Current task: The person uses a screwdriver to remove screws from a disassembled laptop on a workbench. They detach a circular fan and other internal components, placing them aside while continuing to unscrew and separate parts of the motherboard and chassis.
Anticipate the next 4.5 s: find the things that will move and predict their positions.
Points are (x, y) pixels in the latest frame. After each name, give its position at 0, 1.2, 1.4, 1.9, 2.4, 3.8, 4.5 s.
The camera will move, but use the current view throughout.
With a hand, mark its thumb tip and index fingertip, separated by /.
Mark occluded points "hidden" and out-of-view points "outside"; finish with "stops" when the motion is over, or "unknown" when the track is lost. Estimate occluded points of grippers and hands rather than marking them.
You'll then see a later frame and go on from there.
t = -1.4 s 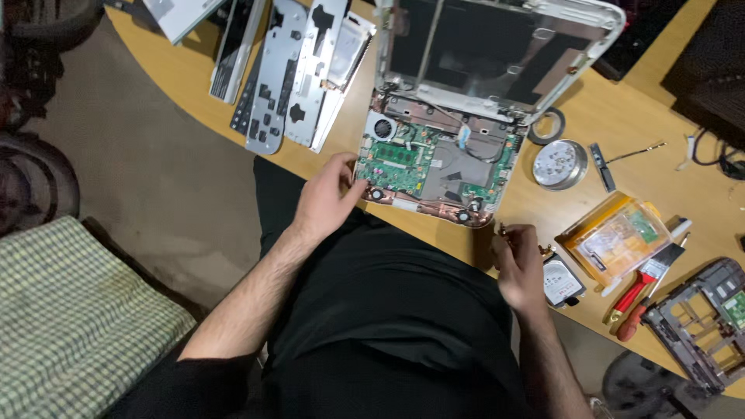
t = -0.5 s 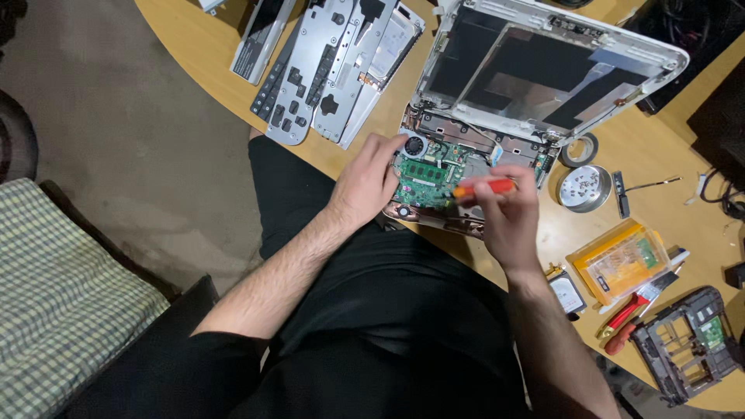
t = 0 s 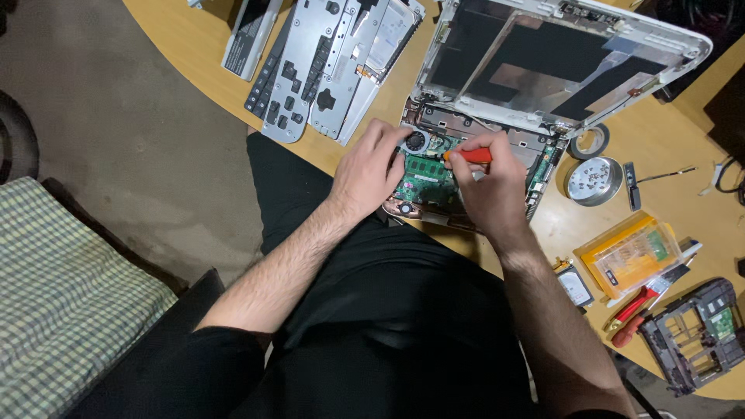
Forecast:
red and orange screwdriver: (463, 156) (432, 159) (431, 161) hidden hidden hidden hidden
left hand: (399, 156)/(412, 128) (411, 188)/(409, 158) (411, 189)/(409, 158) (414, 193)/(405, 158) (414, 197)/(403, 158) (411, 196)/(400, 160) (409, 198)/(399, 163)
right hand: (455, 152)/(468, 146) (421, 158)/(425, 155) (422, 160)/(425, 156) (383, 189)/(394, 136) (389, 159)/(386, 133) (404, 158)/(403, 140) (398, 163)/(409, 138)

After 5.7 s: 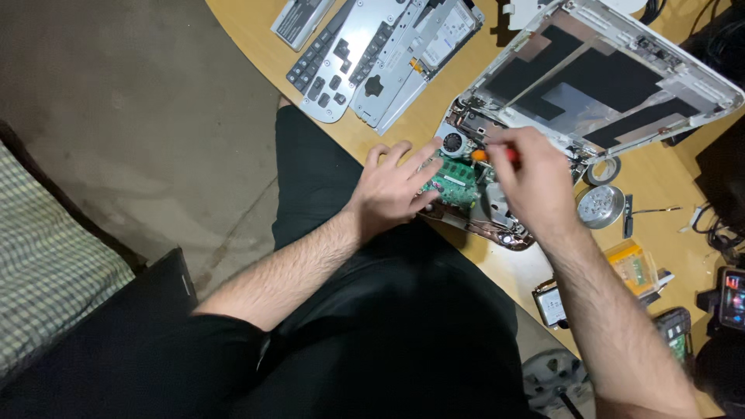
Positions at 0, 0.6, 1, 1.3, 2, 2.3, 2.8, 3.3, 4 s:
red and orange screwdriver: (489, 155) (503, 164) (491, 150) (489, 144) (486, 187) (499, 177) (521, 172) (529, 156) (528, 150)
left hand: (443, 191)/(442, 158) (444, 153)/(442, 129) (441, 154)/(437, 119) (439, 156)/(436, 122) (438, 156)/(451, 127) (451, 158)/(467, 139) (465, 145)/(477, 140) (460, 145)/(475, 136) (470, 140)/(474, 137)
right hand: (491, 149)/(493, 137) (496, 160)/(501, 158) (484, 148)/(489, 141) (481, 142)/(485, 134) (482, 187)/(481, 172) (496, 180)/(497, 166) (505, 168)/(532, 153) (517, 149)/(537, 147) (522, 141)/(535, 144)

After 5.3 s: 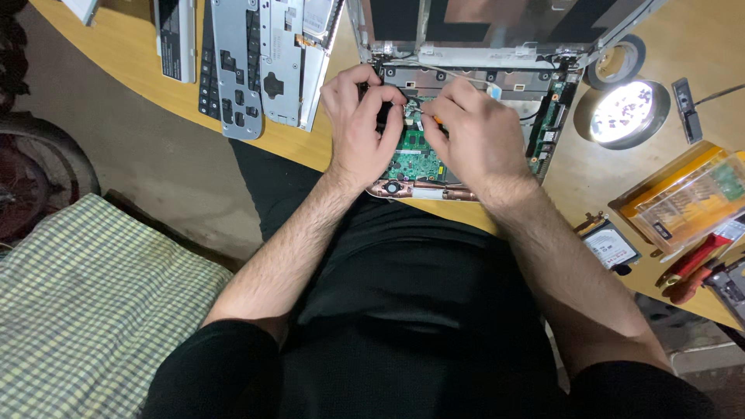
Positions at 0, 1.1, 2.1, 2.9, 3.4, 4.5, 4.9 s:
red and orange screwdriver: (439, 119) hidden hidden (454, 137) (453, 156) (425, 120) (425, 125)
left hand: (393, 103)/(400, 99) (392, 105)/(399, 101) (394, 105)/(400, 102) (394, 117)/(390, 99) (401, 108)/(396, 105) (387, 129)/(380, 96) (389, 117)/(386, 92)
right hand: (426, 113)/(427, 109) (426, 112)/(432, 111) (431, 106)/(432, 114) (433, 130)/(443, 124) (435, 149)/(439, 148) (400, 111)/(410, 107) (401, 117)/(410, 112)

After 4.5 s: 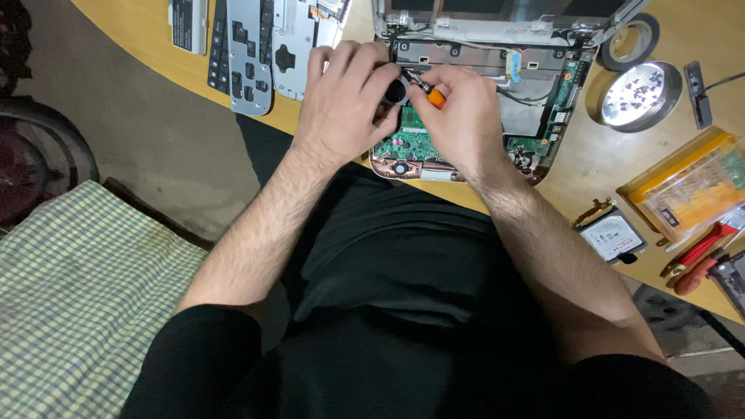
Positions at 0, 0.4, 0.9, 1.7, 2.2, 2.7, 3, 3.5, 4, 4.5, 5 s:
red and orange screwdriver: (435, 97) (435, 101) (443, 109) (405, 116) (390, 119) (374, 123) hidden hidden hidden hidden (424, 138)
left hand: (398, 104)/(393, 68) (400, 91)/(399, 64) (371, 106)/(367, 74) (374, 102)/(383, 73) (368, 99)/(379, 77) (362, 101)/(377, 80) (363, 97)/(377, 78) (387, 89)/(392, 78) (385, 82)/(393, 83) (388, 77)/(389, 90) (394, 79)/(398, 84)
right hand: (411, 87)/(421, 84) (412, 92)/(421, 88) (436, 112)/(422, 88) (402, 116)/(400, 106) (377, 116)/(378, 109) (354, 138)/(368, 84) (360, 123)/(375, 105) (372, 130)/(374, 108) (381, 120)/(379, 114) (367, 120)/(356, 111) (411, 138)/(415, 129)

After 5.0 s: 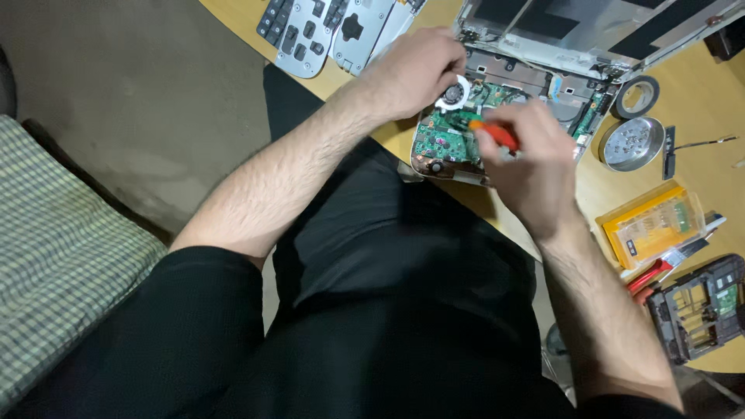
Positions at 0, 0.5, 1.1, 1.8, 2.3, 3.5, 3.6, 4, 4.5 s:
red and orange screwdriver: (491, 130) (535, 219) (537, 222) (532, 222) (541, 229) (522, 200) (519, 194) (503, 186) (546, 208)
small round cooling fan: (453, 93) (457, 175) (491, 209) (492, 204) (493, 218) (468, 194) (465, 189) (398, 92) (394, 69)
left hand: (454, 76)/(456, 82) (464, 168)/(485, 163) (482, 187)/(494, 194) (487, 221)/(492, 208) (487, 229)/(488, 217) (451, 202)/(452, 186) (445, 196)/(443, 188) (382, 103)/(383, 104) (373, 100)/(375, 104)
right hand: (476, 129)/(486, 120) (506, 214)/(512, 184) (501, 214)/(512, 219) (495, 221)/(508, 215) (507, 221)/(515, 208) (490, 195)/(489, 184) (482, 190)/(484, 178) (469, 190)/(474, 182) (533, 189)/(519, 236)

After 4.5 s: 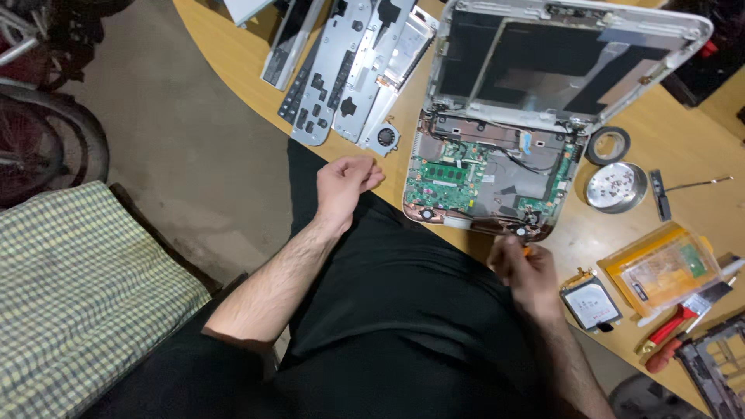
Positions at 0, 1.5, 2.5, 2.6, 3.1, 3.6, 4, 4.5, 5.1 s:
red and orange screwdriver: (525, 249) (588, 233) (528, 257) (529, 258) (545, 252) (592, 265) (573, 267) (543, 238) (514, 189)
left hand: (369, 160)/(372, 163) (414, 173)/(418, 155) (507, 178)/(499, 166) (504, 179)/(491, 174) (446, 189)/(445, 184) (518, 218)/(528, 202) (485, 230)/(480, 227) (455, 228)/(457, 223) (451, 169)/(454, 155)
right hand: (510, 232)/(503, 275) (572, 218)/(585, 201) (506, 247)/(503, 239) (508, 245)/(506, 237) (545, 254)/(551, 252) (587, 251)/(586, 254) (566, 254)/(570, 256) (544, 244)/(556, 231) (498, 183)/(508, 177)

